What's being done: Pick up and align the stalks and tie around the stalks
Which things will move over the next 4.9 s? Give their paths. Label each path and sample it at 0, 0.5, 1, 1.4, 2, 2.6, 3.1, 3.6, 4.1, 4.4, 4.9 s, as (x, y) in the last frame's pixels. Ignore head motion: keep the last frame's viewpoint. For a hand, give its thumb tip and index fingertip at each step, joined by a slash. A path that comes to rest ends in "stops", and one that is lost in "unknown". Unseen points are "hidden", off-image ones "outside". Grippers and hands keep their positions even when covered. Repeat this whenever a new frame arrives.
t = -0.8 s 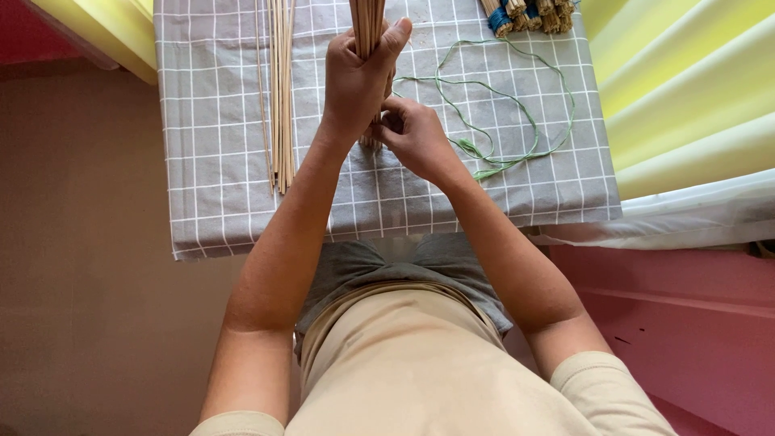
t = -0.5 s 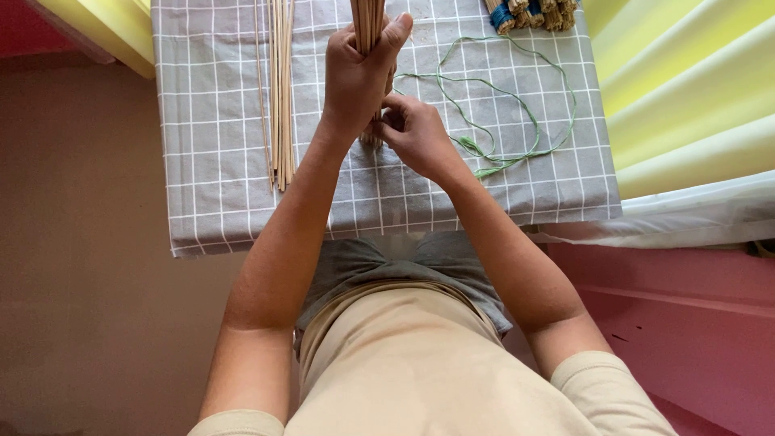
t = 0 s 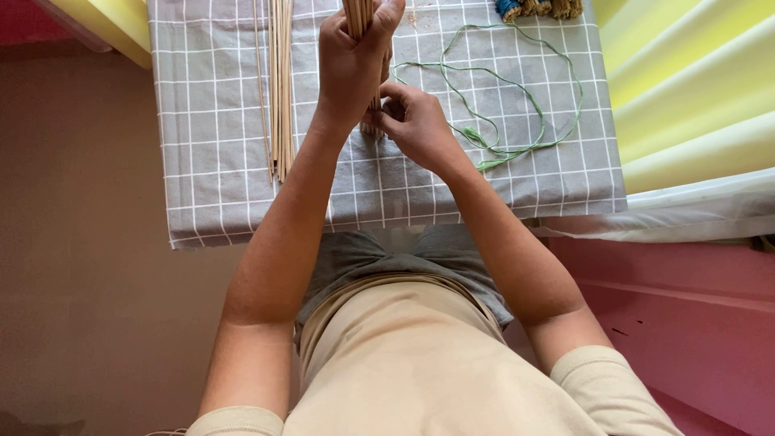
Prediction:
large untied bundle of stalks: (361, 18) (365, 19) (368, 22) (365, 25) (372, 30) (361, 31) (361, 31) (345, 16) (410, 19) (414, 22) (406, 12)
single thin stalk: (258, 61) (258, 61) (258, 61) (258, 61) (258, 61) (258, 61) (258, 61) (258, 61) (258, 61) (258, 61) (244, 19)
left hand: (396, 1)/(374, 55) (400, 3)/(375, 56) (412, 8)/(378, 59) (403, 12)/(377, 56) (411, 14)/(377, 60) (398, 18)/(378, 73) (398, 19)/(375, 67) (385, 7)/(365, 61) (273, 66)/(268, 77) (260, 87)/(243, 92) (259, 93)/(256, 105)
right hand: (368, 114)/(362, 108) (367, 115)/(364, 107) (367, 113)/(364, 105) (369, 115)/(369, 106) (382, 115)/(374, 116) (374, 123)/(370, 118) (381, 121)/(373, 121) (355, 136)/(382, 140) (392, 139)/(411, 162) (391, 143)/(409, 166) (385, 144)/(399, 167)

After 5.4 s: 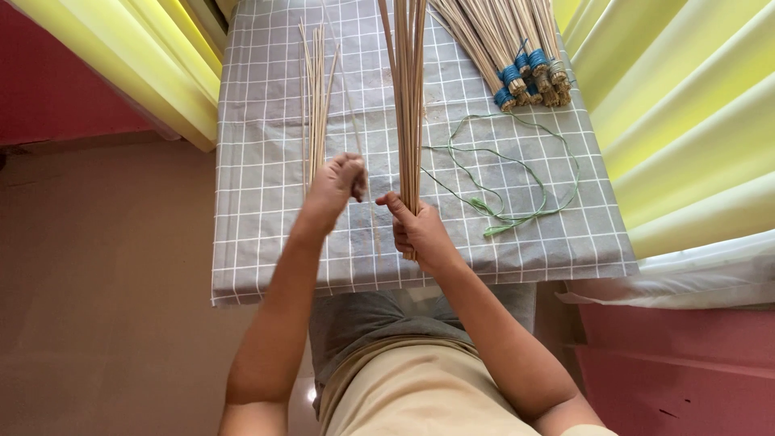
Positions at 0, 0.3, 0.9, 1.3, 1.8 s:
large untied bundle of stalks: (408, 111) (418, 109) (440, 110) (418, 111) (443, 113)
single thin stalk: (356, 139) (390, 146) (392, 123) (380, 122) (431, 117)
single thin stalk: hidden (302, 128) (302, 128) (390, 121) (428, 117)
left hand: (360, 163)/(365, 170) (341, 160)/(343, 172) (307, 168)/(302, 177) (390, 173)/(390, 176) (314, 168)/(303, 173)
right hand: (386, 192)/(381, 206) (397, 200)/(397, 210) (413, 195)/(408, 205) (399, 194)/(395, 203) (424, 194)/(416, 204)

